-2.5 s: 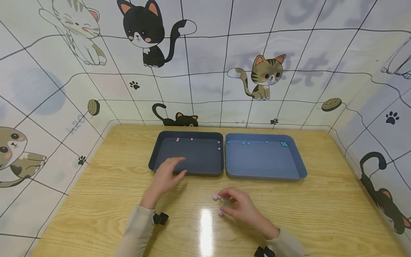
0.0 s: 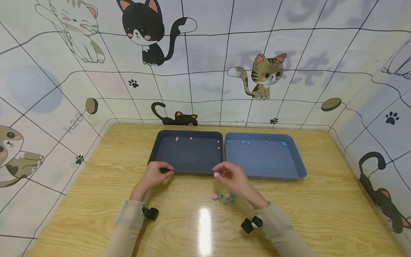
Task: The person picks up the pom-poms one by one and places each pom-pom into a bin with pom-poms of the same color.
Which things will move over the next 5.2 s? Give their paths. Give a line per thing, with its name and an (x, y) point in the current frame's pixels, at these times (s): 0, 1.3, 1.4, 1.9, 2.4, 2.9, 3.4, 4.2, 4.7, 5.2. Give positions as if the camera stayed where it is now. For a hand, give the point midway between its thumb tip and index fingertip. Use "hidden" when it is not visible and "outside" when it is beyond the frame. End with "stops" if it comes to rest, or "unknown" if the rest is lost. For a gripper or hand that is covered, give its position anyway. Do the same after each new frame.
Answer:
large pink pom-pom: (217, 174) (205, 154) (203, 152) (198, 147) (193, 143) (183, 162) stops
right hand: (216, 174) (207, 152) (206, 151) (201, 145) (197, 140) (197, 139) (200, 141) (206, 159) (209, 173) (213, 188)

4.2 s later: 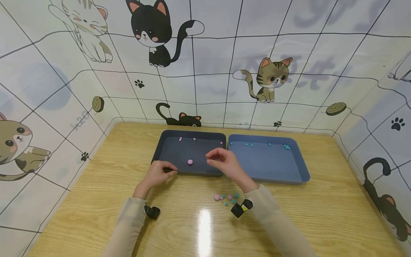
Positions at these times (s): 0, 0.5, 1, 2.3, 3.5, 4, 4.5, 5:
large pink pom-pom: (217, 197) (217, 197) (217, 197) (216, 197) (209, 171) (206, 160) (203, 154) (201, 150)
right hand: (210, 159) (213, 174) (216, 188) (215, 196) (210, 169) (207, 157) (205, 152) (203, 147)

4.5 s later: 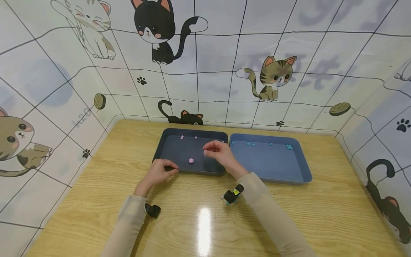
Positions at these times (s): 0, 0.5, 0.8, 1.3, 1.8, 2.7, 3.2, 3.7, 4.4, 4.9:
large pink pom-pom: (206, 153) (204, 148) (196, 164) stops
medium pink pom-pom: (231, 197) (231, 197) (231, 197) (231, 197) (231, 197) (231, 197) (231, 197) (231, 197) (230, 196) (229, 189)
right hand: (206, 150) (205, 146) (205, 144) (209, 147) (214, 160) (222, 181) (229, 190) (230, 195) (229, 194) (228, 188)

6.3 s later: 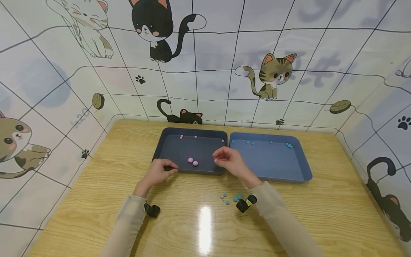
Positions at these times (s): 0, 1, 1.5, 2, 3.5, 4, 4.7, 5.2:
medium pink pom-pom: (216, 161) (208, 149) (206, 143) (196, 160) stops
right hand: (217, 159) (209, 147) (208, 141) (208, 138) (217, 162) (217, 177) (221, 192) (220, 195)

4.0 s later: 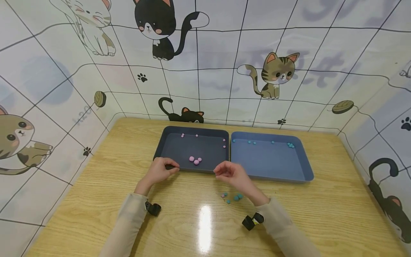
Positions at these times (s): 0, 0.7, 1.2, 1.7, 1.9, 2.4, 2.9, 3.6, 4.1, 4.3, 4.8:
small pink pom-pom: (223, 196) hidden hidden hidden (222, 194) (220, 187) (219, 174) (215, 158) (211, 149) (211, 149) (199, 156)
right hand: (218, 176) (222, 191) (221, 194) (221, 194) (221, 193) (221, 186) (220, 172) (216, 155) (213, 147) (213, 146) (212, 143)

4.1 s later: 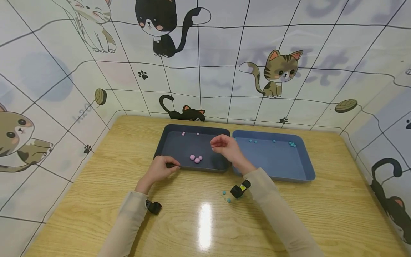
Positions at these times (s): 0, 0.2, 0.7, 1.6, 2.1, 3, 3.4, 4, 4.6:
small pink pom-pom: (213, 148) (212, 148) (200, 155) stops
left hand: (182, 168) (182, 168) (182, 168) (182, 168) (183, 165) (204, 170) (216, 177) (231, 187) (233, 192)
right hand: (214, 146) (214, 145) (213, 142) (230, 146) (249, 157) (279, 169) (282, 175) stops

